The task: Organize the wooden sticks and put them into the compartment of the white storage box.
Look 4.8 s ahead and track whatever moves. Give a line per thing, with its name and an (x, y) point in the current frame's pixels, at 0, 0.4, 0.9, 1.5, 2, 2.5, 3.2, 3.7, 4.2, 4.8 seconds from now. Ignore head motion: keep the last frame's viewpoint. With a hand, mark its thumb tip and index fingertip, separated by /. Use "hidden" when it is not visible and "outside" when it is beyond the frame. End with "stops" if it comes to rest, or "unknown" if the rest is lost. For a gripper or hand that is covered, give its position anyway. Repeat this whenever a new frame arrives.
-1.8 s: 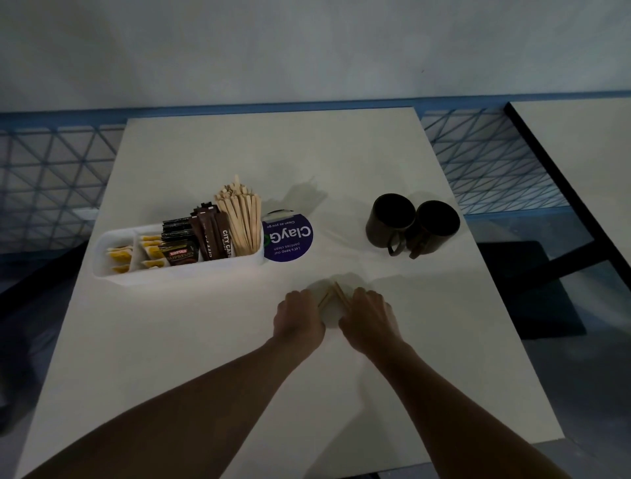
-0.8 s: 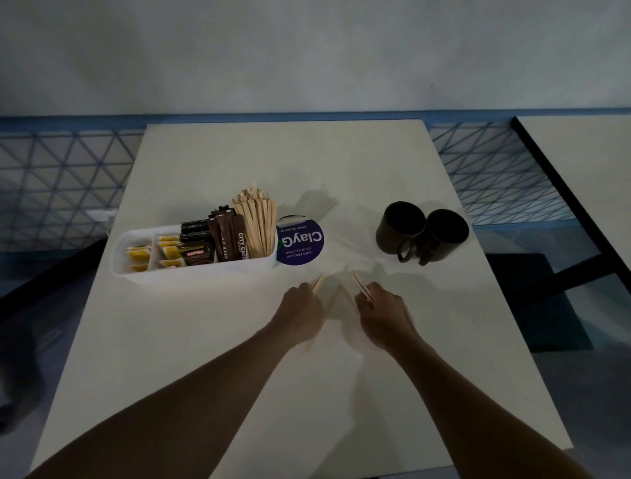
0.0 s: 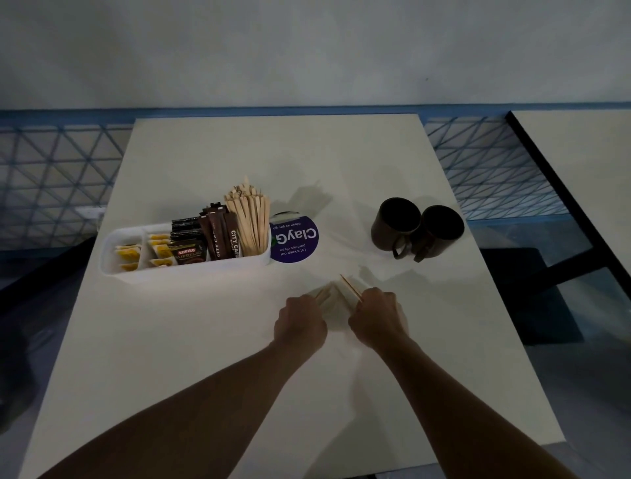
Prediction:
small bunch of wooden sticks: (318, 299) (322, 303) (301, 271) (236, 203) (215, 196) (234, 207) hidden hidden hidden hidden
small bunch of wooden sticks: (357, 294) (357, 300) (342, 275) (293, 203) (262, 184) (255, 205) hidden hidden hidden hidden
left hand: (318, 315)/(306, 306) (322, 317)/(310, 306) (303, 274)/(304, 285) (238, 206)/(253, 203) (220, 191)/(232, 188) (231, 215)/(238, 208) (229, 190)/(215, 173) (242, 190)/(246, 172) (244, 208)/(241, 179) (239, 205)/(231, 176)
right hand: (361, 312)/(361, 309) (350, 318)/(357, 314) (336, 275)/(327, 278) (290, 200)/(276, 195) (261, 184)/(245, 183) (244, 221)/(238, 210) (257, 202)/(272, 182) (243, 222)/(256, 192) (248, 228)/(252, 195) (260, 228)/(261, 186)

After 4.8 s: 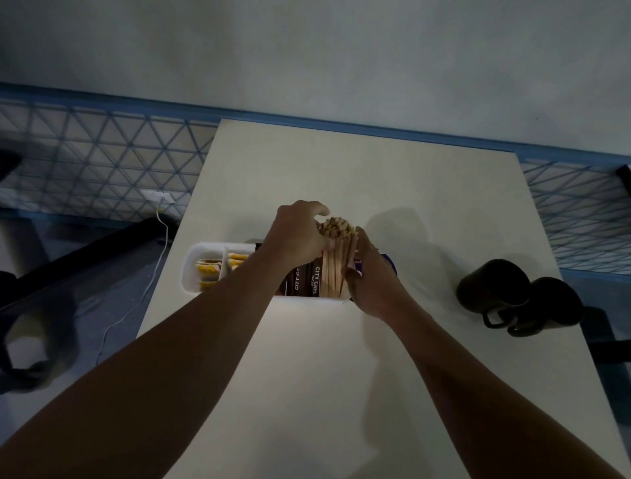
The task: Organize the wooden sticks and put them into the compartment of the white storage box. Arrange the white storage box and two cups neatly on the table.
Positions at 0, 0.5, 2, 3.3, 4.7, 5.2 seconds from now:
large bundle of wooden sticks: (336, 258) (337, 257) (338, 257) (335, 128) stops
white storage box: (264, 277) (264, 277) (274, 279) (283, 150) stops
left hand: (334, 245)/(328, 209) (327, 236)/(326, 210) (229, 295)/(203, 263) (252, 151)/(230, 125) (301, 208)/(291, 193) (448, 299)/(441, 286)
right hand: (347, 270)/(355, 224) (338, 266)/(363, 210) (307, 304)/(336, 264) (307, 161)/(332, 138) (374, 199)/(382, 185) (511, 280)/(511, 274)

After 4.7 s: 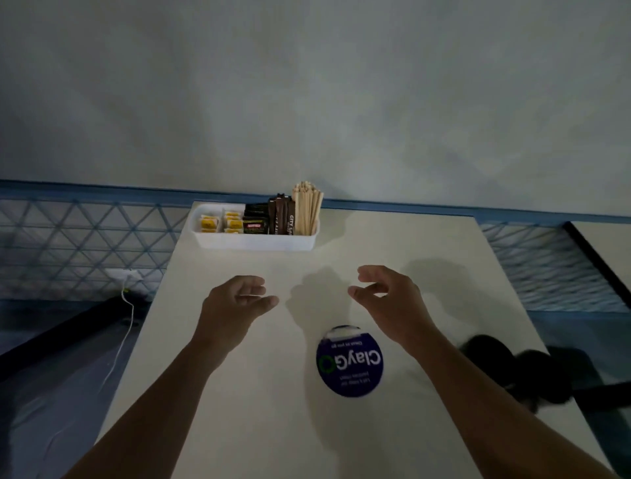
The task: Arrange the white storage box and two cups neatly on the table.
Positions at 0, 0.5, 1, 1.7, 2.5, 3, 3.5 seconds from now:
black mug: (487, 361) (487, 361) (487, 361) (484, 374) (377, 297) (352, 243) (350, 227)
black mug: (541, 377) (541, 377) (541, 377) (534, 390) (438, 306) (403, 249) (391, 233)
left hand: (277, 301)/(266, 285) (441, 396)/(431, 378) (543, 439)/(506, 403) (501, 402)/(512, 418) (388, 319)/(401, 334) (360, 256)/(369, 266) (356, 235)/(364, 243)
right hand: (351, 287)/(357, 271) (499, 370)/(497, 362) (549, 428)/(547, 425) (543, 418)/(516, 417) (450, 328)/(435, 343) (411, 261)/(401, 275) (398, 240)/(389, 253)

